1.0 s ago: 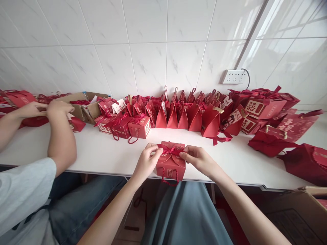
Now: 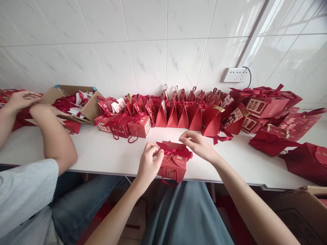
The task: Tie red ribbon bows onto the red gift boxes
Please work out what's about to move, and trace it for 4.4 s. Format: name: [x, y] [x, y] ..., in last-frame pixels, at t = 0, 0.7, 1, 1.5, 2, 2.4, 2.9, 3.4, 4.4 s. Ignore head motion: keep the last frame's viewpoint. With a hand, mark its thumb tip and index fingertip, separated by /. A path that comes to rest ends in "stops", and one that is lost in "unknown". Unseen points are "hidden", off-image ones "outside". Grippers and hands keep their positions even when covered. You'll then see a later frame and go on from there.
red gift box with ribbon bow: [173, 163] [175, 163] [176, 163] [177, 162] [177, 163] [176, 162] [172, 161] [172, 161] [145, 167]
left hand: [161, 150]/[160, 157] [161, 156]/[172, 153] [162, 156]/[173, 155] [163, 157]/[173, 155] [163, 156]/[173, 155] [162, 155]/[173, 154] [162, 151]/[156, 158] [160, 152]/[155, 162] [136, 152]/[130, 145]
right hand: [180, 139]/[181, 144] [172, 138]/[177, 142] [183, 155]/[191, 160] [183, 126]/[179, 130] [165, 143]/[170, 144] [167, 134]/[171, 137] [178, 156]/[195, 167] [184, 153]/[192, 161] [169, 167]/[170, 172]

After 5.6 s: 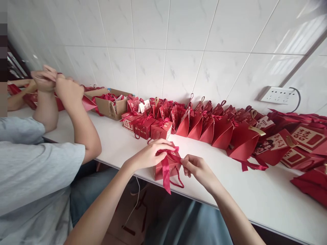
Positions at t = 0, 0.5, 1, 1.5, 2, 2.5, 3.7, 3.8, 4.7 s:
left hand: [165, 152]/[176, 152] [171, 151]/[170, 151] [170, 150]/[164, 156] [172, 150]/[165, 153] [160, 148]/[153, 157] [159, 149]/[149, 160] [169, 151]/[169, 153] [169, 152]/[169, 154] [170, 153]/[167, 155]
right hand: [180, 157]/[186, 169] [177, 166]/[181, 180] [178, 169]/[184, 183] [184, 171]/[190, 186] [172, 143]/[181, 152] [177, 145]/[180, 155] [163, 190]/[171, 201] [162, 185]/[168, 196] [177, 176]/[183, 190]

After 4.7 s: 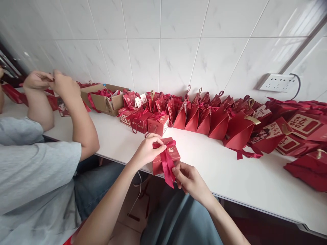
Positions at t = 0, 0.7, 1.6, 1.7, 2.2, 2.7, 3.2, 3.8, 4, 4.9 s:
left hand: [165, 145]/[163, 147] [166, 147]/[164, 149] [156, 143]/[153, 146] [156, 144]/[152, 148] [156, 143]/[153, 147] [156, 142]/[148, 153] [154, 144]/[147, 156] [154, 145]/[147, 155] [156, 144]/[148, 154] [154, 140]/[149, 146]
right hand: [172, 166]/[178, 179] [175, 169]/[182, 182] [165, 181]/[163, 179] [162, 177]/[162, 183] [162, 183]/[167, 196] [172, 137]/[181, 148] [174, 140]/[177, 149] [179, 140]/[180, 149] [176, 141]/[176, 143] [175, 192]/[170, 195]

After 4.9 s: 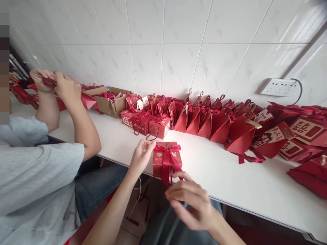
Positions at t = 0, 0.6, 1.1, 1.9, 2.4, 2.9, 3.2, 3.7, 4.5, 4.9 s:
red gift box with ribbon bow: [167, 161] [166, 159] [174, 159] [175, 163] [180, 159] [183, 159] [184, 159] [185, 158] [189, 158] [192, 159]
left hand: [155, 141]/[150, 147] [161, 162]/[156, 141] [158, 149]/[162, 146] [167, 158]/[164, 165] [171, 154]/[164, 161] [167, 149]/[163, 155] [168, 149]/[162, 159] [172, 157]/[172, 165] [204, 183]/[201, 186] [179, 163]/[180, 173]
right hand: [176, 194]/[170, 197] [170, 174]/[177, 139] [179, 176]/[192, 134] [183, 178]/[187, 145] [185, 176]/[190, 143] [187, 175]/[195, 140] [188, 176]/[198, 141] [188, 171]/[202, 140] [192, 175]/[220, 144] [190, 177]/[222, 143]

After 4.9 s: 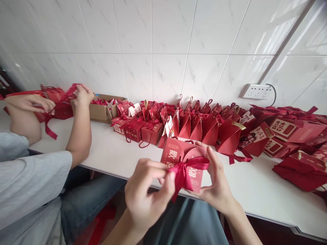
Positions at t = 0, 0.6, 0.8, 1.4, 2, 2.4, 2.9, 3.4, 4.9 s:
red gift box with ribbon bow: [182, 165] [184, 161] [189, 155] [178, 162] [181, 167] [184, 172] [186, 172] [187, 172] [191, 160]
left hand: [169, 171]/[170, 181] [155, 153]/[155, 158] [158, 160]/[159, 161] [150, 152]/[154, 152] [179, 181]/[183, 183] [194, 196]/[199, 197] [195, 200]/[201, 201] [194, 202]/[201, 204] [167, 160]/[167, 163]
right hand: [183, 184]/[209, 147] [186, 178]/[206, 141] [207, 171]/[207, 139] [182, 178]/[198, 146] [183, 185]/[202, 150] [186, 193]/[213, 155] [188, 195]/[215, 157] [188, 197]/[217, 158] [192, 176]/[211, 144]

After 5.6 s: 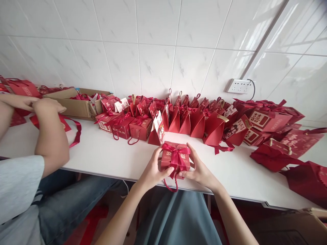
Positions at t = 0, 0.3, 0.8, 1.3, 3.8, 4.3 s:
red gift box with ribbon bow: [175, 159] [175, 161] [187, 156] [203, 160] hidden hidden
left hand: [171, 166]/[164, 145] [171, 169]/[165, 146] [191, 175]/[167, 140] [203, 190]/[183, 152] [205, 177]/[213, 174] [169, 161]/[174, 149]
right hand: [178, 170]/[185, 142] [180, 170]/[184, 144] [207, 172]/[195, 147] [220, 163]/[195, 148] unknown

